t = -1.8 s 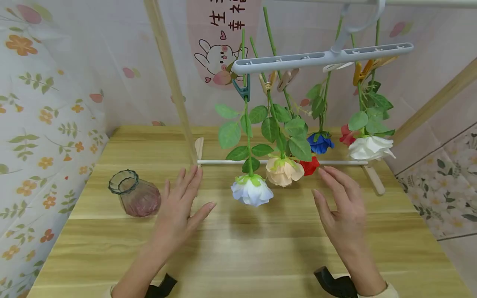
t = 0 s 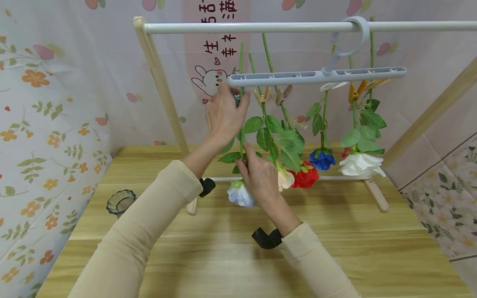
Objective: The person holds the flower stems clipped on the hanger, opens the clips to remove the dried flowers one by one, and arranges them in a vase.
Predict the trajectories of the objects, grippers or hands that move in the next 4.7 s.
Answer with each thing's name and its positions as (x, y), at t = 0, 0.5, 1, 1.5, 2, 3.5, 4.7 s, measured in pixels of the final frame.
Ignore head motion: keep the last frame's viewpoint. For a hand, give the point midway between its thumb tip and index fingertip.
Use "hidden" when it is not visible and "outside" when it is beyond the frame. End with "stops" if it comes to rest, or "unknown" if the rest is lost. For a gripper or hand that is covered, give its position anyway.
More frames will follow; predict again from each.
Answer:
pale blue rose: (241, 153) (246, 152) (241, 163) (242, 167) (255, 199) (45, 137) (87, 155)
teal clip: (237, 97) (242, 95) (231, 100) (224, 100) stops
left hand: (245, 91) (246, 93) (243, 95) (229, 140) (220, 178) (78, 159) unknown
right hand: (242, 152) (247, 155) (243, 165) (248, 174) (274, 151) (271, 146) (274, 149)

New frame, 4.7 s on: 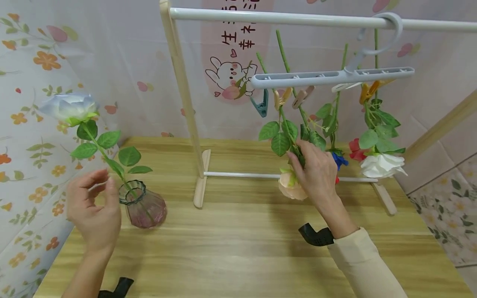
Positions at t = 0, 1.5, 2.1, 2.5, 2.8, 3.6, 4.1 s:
peach rose: (288, 142) (275, 147) (277, 147) (273, 152) (274, 153) (287, 190) (210, 162)
red rose: (312, 132) (312, 132) (312, 132) (312, 132) (312, 132) (312, 132) (299, 144)
pale blue-grey clip hanger: (338, 77) (361, 84) (361, 82) (360, 83) (352, 78) (339, 79) (339, 79)
right hand: (295, 148) (276, 146) (280, 151) (278, 156) (281, 161) (317, 159) (307, 146)

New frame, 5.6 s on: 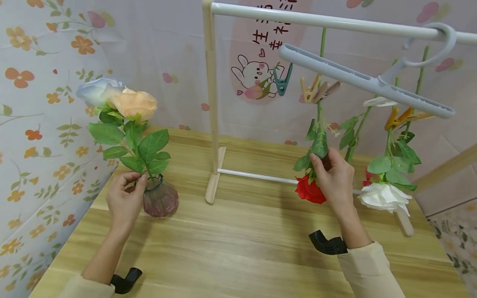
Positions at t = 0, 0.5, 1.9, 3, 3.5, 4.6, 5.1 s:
red rose: (318, 145) (320, 148) (316, 150) (310, 153) (312, 157) (308, 170) (310, 189)
pale blue-grey clip hanger: (373, 84) (373, 84) (383, 89) (391, 94) (388, 92) (375, 81) (374, 85)
dusty pink clip: (326, 91) (326, 91) (327, 92) (333, 95) (335, 95) (330, 87) (342, 105)
right hand: (318, 157) (320, 158) (314, 164) (309, 166) (316, 170) (314, 184) unknown

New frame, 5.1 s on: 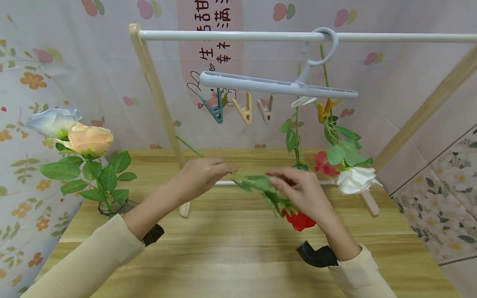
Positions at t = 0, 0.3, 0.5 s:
red rose: (261, 184) (268, 199) (234, 164)
left hand: (234, 173) (219, 186) (201, 183)

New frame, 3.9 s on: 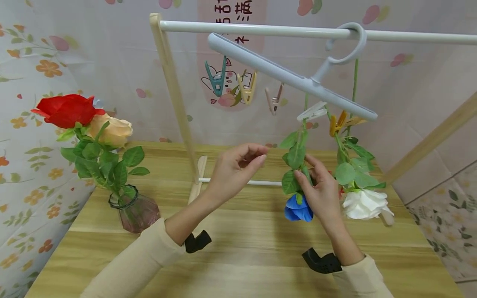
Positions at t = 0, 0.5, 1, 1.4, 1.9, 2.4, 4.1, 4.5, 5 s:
dark blue rose: (297, 163) (293, 165) (291, 165) (286, 168) (283, 171) (288, 170) (288, 205) (255, 187) (96, 106)
white rose: (352, 172) (352, 172) (352, 172) (352, 172) (352, 172) (352, 172) (352, 172) (335, 153) (324, 155)
pale blue-grey clip hanger: (306, 84) (306, 84) (296, 83) (296, 84) (295, 83) (292, 83) stops
left hand: (270, 156) (306, 122) (311, 108) (316, 112) (317, 111) (315, 111) (253, 189) (225, 191) (123, 156)
right hand: (302, 164) (298, 165) (294, 165) (286, 162) (286, 164) (291, 164) unknown

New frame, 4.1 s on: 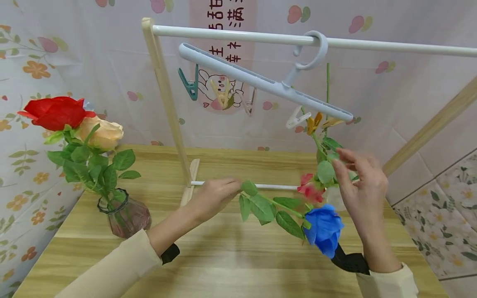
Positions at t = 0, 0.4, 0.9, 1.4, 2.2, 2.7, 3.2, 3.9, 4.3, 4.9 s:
dark blue rose: (279, 207) (247, 190) (87, 109) (77, 139) (94, 169) (104, 171) (108, 169) stops
white rose: (326, 168) (323, 155) (313, 157) (321, 164) (326, 170) (326, 169) (326, 169) (327, 177) (326, 177) (320, 181)
pale blue-grey clip hanger: (277, 89) (277, 89) (277, 89) (277, 89) (277, 89) (277, 89) (277, 89) (277, 89) (277, 89) (293, 88)
left hand: (245, 192) (217, 193) (114, 158) (90, 174) (103, 199) (108, 203) (101, 200) (302, 145) (319, 132) (319, 129)

